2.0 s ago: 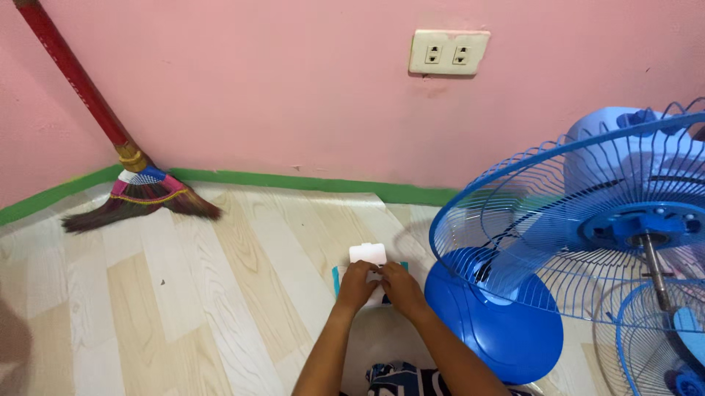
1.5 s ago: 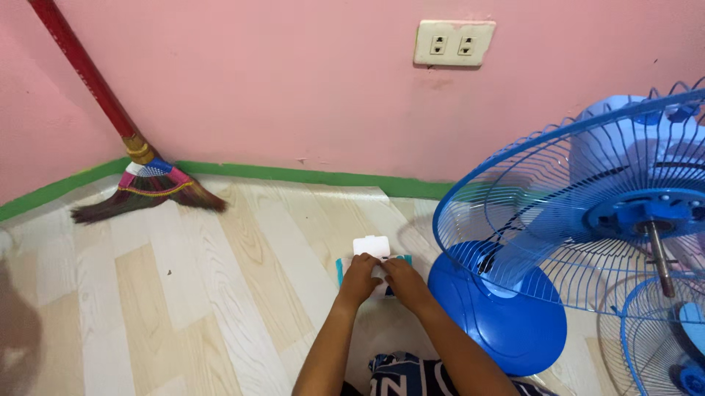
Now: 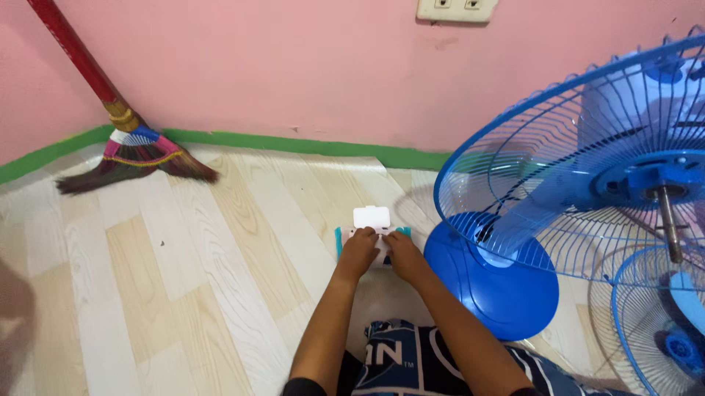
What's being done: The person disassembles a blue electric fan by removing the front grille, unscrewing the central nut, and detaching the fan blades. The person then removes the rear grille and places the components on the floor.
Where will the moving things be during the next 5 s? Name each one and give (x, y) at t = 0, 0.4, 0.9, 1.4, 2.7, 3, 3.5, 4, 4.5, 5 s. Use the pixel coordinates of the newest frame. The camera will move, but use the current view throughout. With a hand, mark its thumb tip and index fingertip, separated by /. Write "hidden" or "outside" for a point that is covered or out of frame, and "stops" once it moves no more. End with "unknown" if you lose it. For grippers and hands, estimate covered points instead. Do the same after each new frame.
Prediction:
left hand: (377, 251)/(378, 239) (378, 250)/(379, 234) (380, 244)/(380, 230) (391, 243)/(385, 229) (389, 239)/(389, 230) (388, 239)/(390, 232) (394, 239)/(393, 231) (381, 229)/(382, 229) (389, 235)/(383, 227) (391, 232)/(386, 229)
right hand: (390, 254)/(383, 237) (395, 252)/(387, 236) (395, 246)/(391, 233) (394, 246)/(392, 231) (397, 246)/(396, 229) stops

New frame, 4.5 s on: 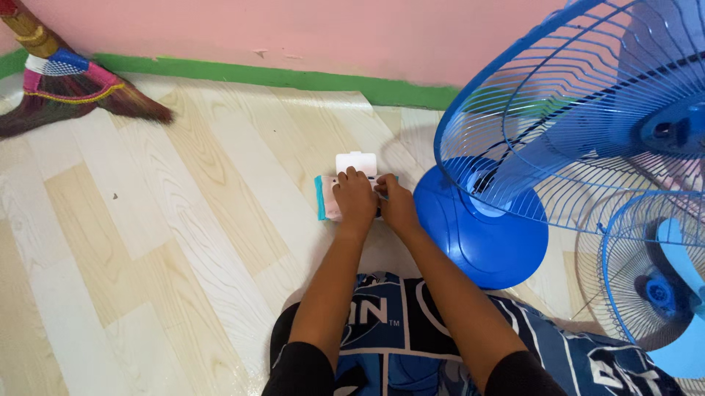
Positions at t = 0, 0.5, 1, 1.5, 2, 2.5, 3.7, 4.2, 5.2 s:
left hand: (368, 191)/(361, 183) (370, 187)/(364, 184) (368, 192)/(364, 188) (369, 190)/(363, 186) (368, 188)/(363, 188) (364, 191)/(357, 186) (341, 193)/(338, 192) stops
right hand: (376, 197)/(381, 182) (375, 198)/(377, 183) (377, 198)/(377, 186) (377, 194)/(378, 184) (374, 195)/(374, 185) (375, 196)/(370, 192) (360, 200)/(362, 197) (361, 199)/(360, 198) (365, 196)/(362, 194)

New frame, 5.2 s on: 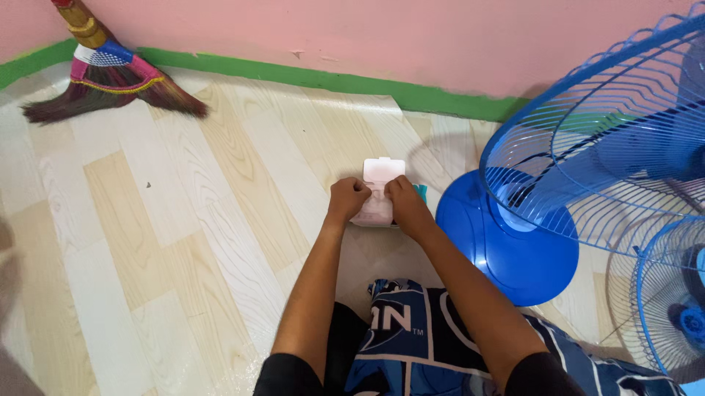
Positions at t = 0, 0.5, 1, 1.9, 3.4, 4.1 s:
pink and teal wet wipes pack with white lid: (379, 206) (378, 207) (376, 208) (378, 207) (374, 204) (353, 197)
white wet wipe: hidden hidden hidden (382, 189) (393, 184) (413, 218)
left hand: (367, 191)/(363, 193) (367, 191)/(363, 193) (366, 191)/(361, 194) (366, 190)/(361, 192) (363, 185)/(364, 187) (405, 204)/(398, 196)
right hand: (392, 196)/(389, 195) (387, 198)/(384, 197) (392, 194)/(389, 191) (396, 182)/(399, 183) (396, 186)/(404, 166) (426, 222)/(432, 204)

